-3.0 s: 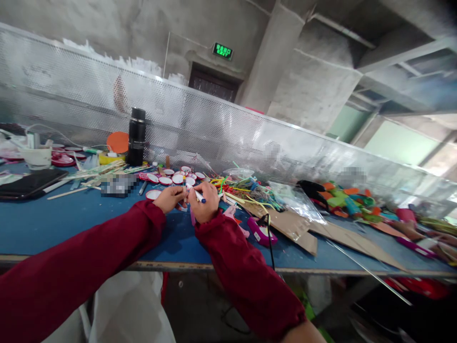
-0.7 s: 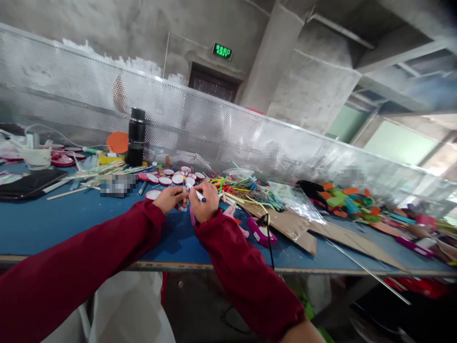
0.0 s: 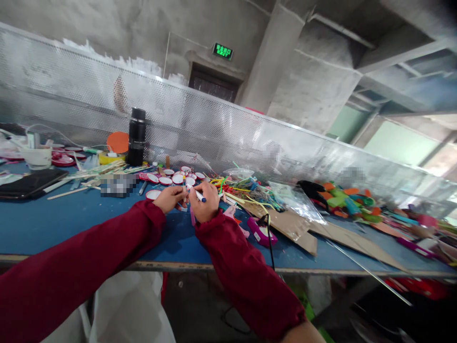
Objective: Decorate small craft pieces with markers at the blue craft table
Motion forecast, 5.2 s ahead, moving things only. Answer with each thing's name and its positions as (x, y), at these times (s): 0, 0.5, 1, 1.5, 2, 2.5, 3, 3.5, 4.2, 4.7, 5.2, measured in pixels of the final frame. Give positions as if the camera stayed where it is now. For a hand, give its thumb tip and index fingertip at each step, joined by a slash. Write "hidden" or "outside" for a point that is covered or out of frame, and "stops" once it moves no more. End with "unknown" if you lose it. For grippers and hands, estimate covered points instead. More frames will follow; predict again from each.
white marker with blue end: (199, 195) (195, 195) (198, 195) (195, 196) (199, 196) (195, 196) (198, 195) (203, 191) (189, 193) (185, 197) (186, 195)
small craft stick with orange tip: (184, 190) (184, 190) (184, 190) (184, 190) (184, 190) (184, 190) (185, 189) (180, 191) (165, 200) (162, 204) (161, 215)
left hand: (192, 194)/(187, 198) (191, 194)/(186, 198) (191, 194)/(186, 198) (192, 194)/(187, 198) (191, 193)/(186, 198) (191, 194)/(187, 198) (191, 194)/(186, 198) (188, 193)/(184, 197) (171, 204)/(170, 207) (171, 208)/(167, 211) (170, 216)/(168, 220)
right hand: (193, 189)/(195, 193) (191, 190)/(193, 193) (193, 189)/(194, 193) (191, 190)/(193, 194) (193, 189)/(194, 194) (191, 190)/(193, 193) (193, 189)/(194, 193) (197, 185)/(196, 183) (184, 187)/(186, 186) (180, 193)/(179, 196) (179, 191)/(181, 194)

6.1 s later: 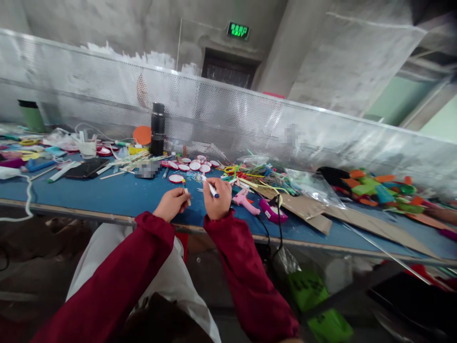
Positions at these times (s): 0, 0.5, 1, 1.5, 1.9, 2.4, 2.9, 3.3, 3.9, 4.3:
white marker with blue end: (211, 187) (212, 197) (207, 196) stops
right hand: (206, 183)/(206, 184) (210, 191)/(210, 194) (204, 190)/(205, 196) stops

